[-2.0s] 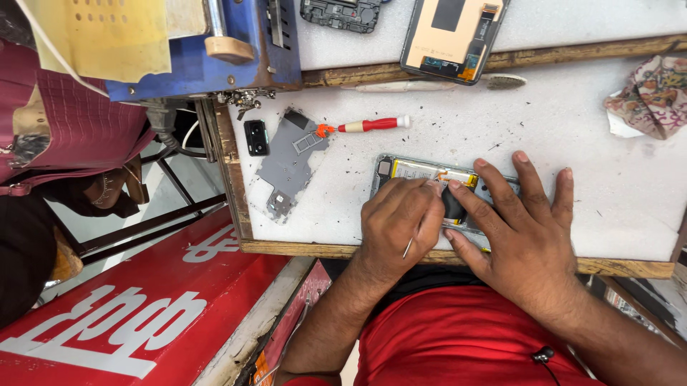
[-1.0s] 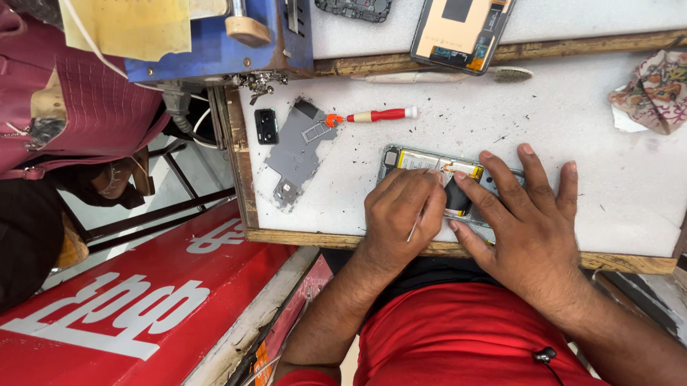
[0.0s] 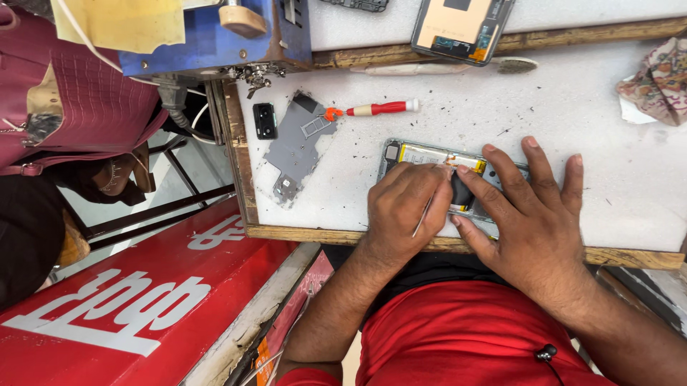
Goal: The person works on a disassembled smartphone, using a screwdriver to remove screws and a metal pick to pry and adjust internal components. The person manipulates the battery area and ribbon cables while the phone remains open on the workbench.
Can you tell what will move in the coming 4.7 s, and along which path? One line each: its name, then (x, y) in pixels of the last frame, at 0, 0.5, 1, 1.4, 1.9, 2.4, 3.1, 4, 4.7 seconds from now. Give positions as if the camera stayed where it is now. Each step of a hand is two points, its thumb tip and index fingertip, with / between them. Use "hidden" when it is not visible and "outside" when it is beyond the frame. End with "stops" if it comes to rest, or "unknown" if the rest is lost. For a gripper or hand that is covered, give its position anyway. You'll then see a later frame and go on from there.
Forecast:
thin metal pick: (428, 205) (425, 199) (417, 198) (415, 195) (403, 195) (364, 207) (400, 194) (388, 196) (384, 189)
left hand: (443, 178)/(442, 176) (438, 176)/(438, 171) (434, 173)/(433, 169) (429, 171)/(429, 170) (412, 161)/(412, 160) (385, 175)/(381, 170) (420, 170)/(418, 164) (407, 166)/(403, 160) (392, 163)/(390, 159)

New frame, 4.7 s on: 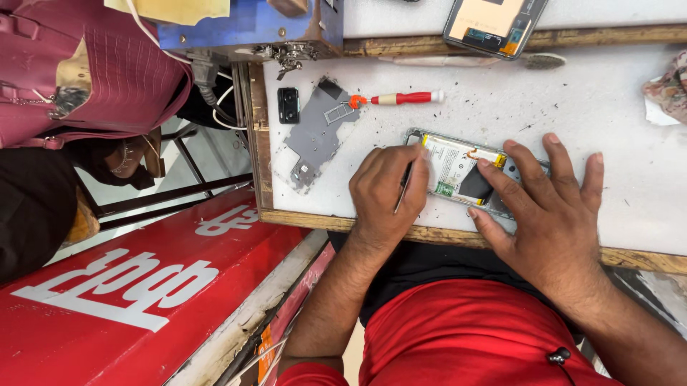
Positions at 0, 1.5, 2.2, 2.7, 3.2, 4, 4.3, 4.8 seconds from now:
thin metal pick: (408, 179) (393, 167) (349, 206) (370, 229) (411, 221) (406, 215) (404, 212) (478, 212)
left hand: (418, 154)/(416, 149) (403, 146)/(401, 146) (373, 185)/(367, 182) (389, 209)/(382, 201) (424, 204)/(422, 186) (424, 194)/(421, 185) (423, 192)/(419, 181) (493, 200)/(494, 189)
right hand: (477, 216)/(485, 169) (474, 213)/(484, 166) (477, 218)/(485, 168) (430, 137)/(410, 127) (423, 124)/(424, 117) (476, 143)/(472, 133) (500, 128)/(513, 122) (536, 223)/(590, 150)

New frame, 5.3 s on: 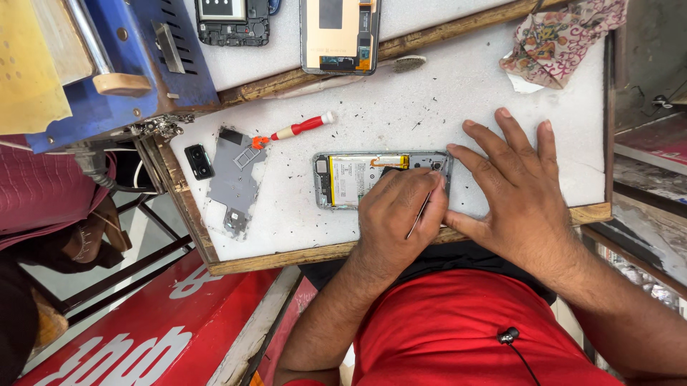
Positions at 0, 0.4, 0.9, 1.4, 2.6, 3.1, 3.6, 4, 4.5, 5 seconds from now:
thin metal pick: (425, 204) (422, 210) (426, 200) (423, 203) (424, 206) (421, 201) (422, 203) (420, 203) (391, 198) (390, 203)
left hand: (437, 183)/(435, 177) (439, 190)/(436, 187) (436, 186)/(436, 178) (435, 187)/(435, 179) (441, 189)/(438, 184) (438, 186)/(437, 179) (440, 193)/(437, 187) (439, 193)/(434, 188) (415, 185)/(410, 181) (407, 181)/(403, 173)
right hand: (444, 221)/(453, 150) (444, 221)/(453, 152) (443, 221)/(452, 152) (441, 222)/(451, 154) (441, 222)/(451, 154) (440, 222)/(452, 155) (440, 225)/(451, 157) (442, 222)/(453, 156) (452, 170)/(461, 158) (468, 173)/(478, 167)

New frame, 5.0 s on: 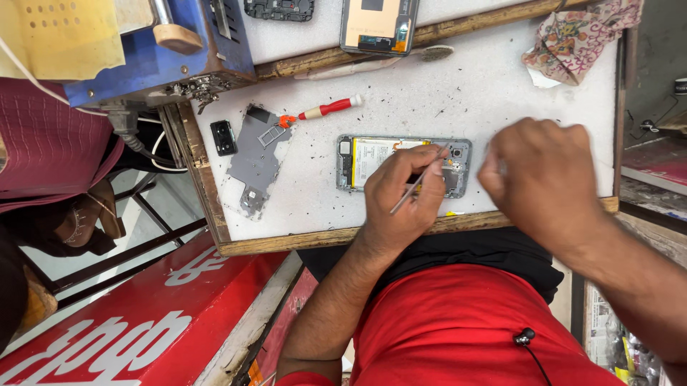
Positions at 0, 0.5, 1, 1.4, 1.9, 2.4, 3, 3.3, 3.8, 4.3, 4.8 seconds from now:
thin metal pick: (419, 180) (443, 187) (447, 182) (443, 186) (449, 182) (430, 186) (396, 184) (444, 191) (429, 195) (417, 188) (408, 184)
left hand: (438, 160)/(435, 152) (457, 165)/(453, 161) (456, 166)/(454, 161) (456, 167)/(453, 162) (456, 170)/(453, 163) (444, 164)/(441, 162) (407, 158)/(408, 159) (445, 169)/(440, 164) (433, 167)/(435, 165) (431, 163)/(431, 161) (422, 159)/(422, 156)
right hand: (493, 159)/(504, 154) (486, 195)/(481, 171) (464, 207)/(464, 189) (467, 205)/(465, 192) (467, 205)/(466, 193) (467, 205)/(462, 189) stops

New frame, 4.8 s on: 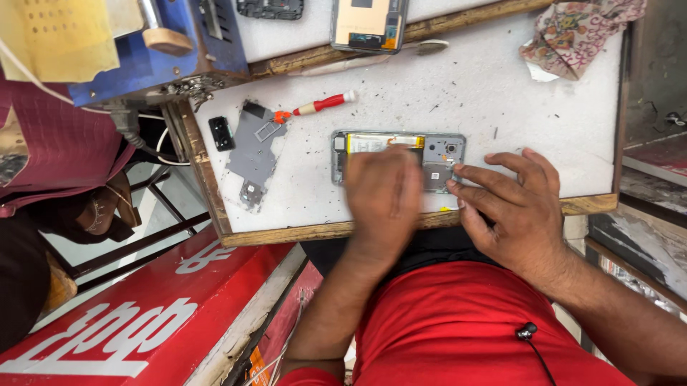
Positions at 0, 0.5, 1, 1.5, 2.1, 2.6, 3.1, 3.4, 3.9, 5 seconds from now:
opened smartphone with exposed battery: (397, 161) (397, 161) (397, 161) (397, 161) (397, 161) (400, 160) (434, 144) (455, 148) (429, 156) (429, 156)
thin metal pick: (399, 184) (368, 184) (325, 178) (377, 257) (290, 235) (328, 186) (355, 228) (326, 247) (339, 221) (476, 177)
left hand: (413, 159)/(413, 157) (383, 161)/(382, 158) (333, 153)/(333, 154) (399, 244)/(388, 243) (303, 216)/(292, 211) (335, 171)/(326, 150) (367, 215)/(365, 190) (335, 234)/(327, 221) (348, 203)/(344, 193) (490, 165)/(490, 151)
right hand: (465, 206)/(454, 189) (465, 205)/(452, 188) (464, 205)/(452, 189) (433, 234)/(430, 213) (492, 198)/(500, 193) (455, 210)/(461, 157) (471, 151)/(512, 106) (437, 113)/(431, 63) (477, 172)/(485, 114) (491, 196)/(506, 124)

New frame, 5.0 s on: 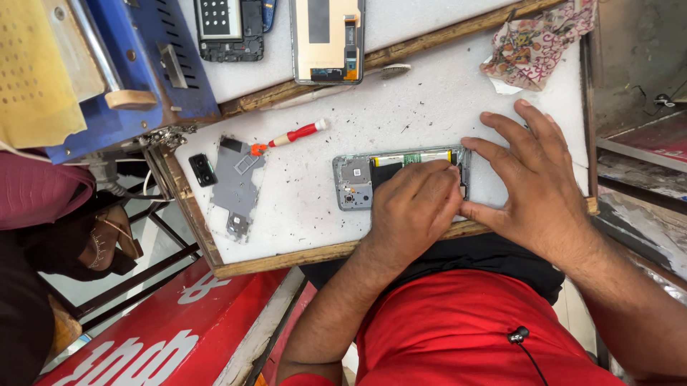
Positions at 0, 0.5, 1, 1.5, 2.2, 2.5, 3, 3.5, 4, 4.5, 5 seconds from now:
thin metal pick: (442, 198) (442, 202) (420, 196) (359, 208) (345, 213) (340, 215) (341, 210) (310, 200) (301, 194) (305, 193) (307, 189)
left hand: (456, 186)/(452, 173) (451, 184)/(449, 179) (423, 182)/(422, 178) (365, 185)/(364, 182) (347, 185)/(347, 184) (344, 192)/(343, 188) (342, 183)/(345, 184) (319, 181)/(319, 183) (315, 173)/(316, 178) (319, 170)/(319, 173) (315, 176)/(316, 180)
right hand: (464, 211)/(467, 143) (458, 203)/(466, 145) (452, 211)/(463, 145) stops

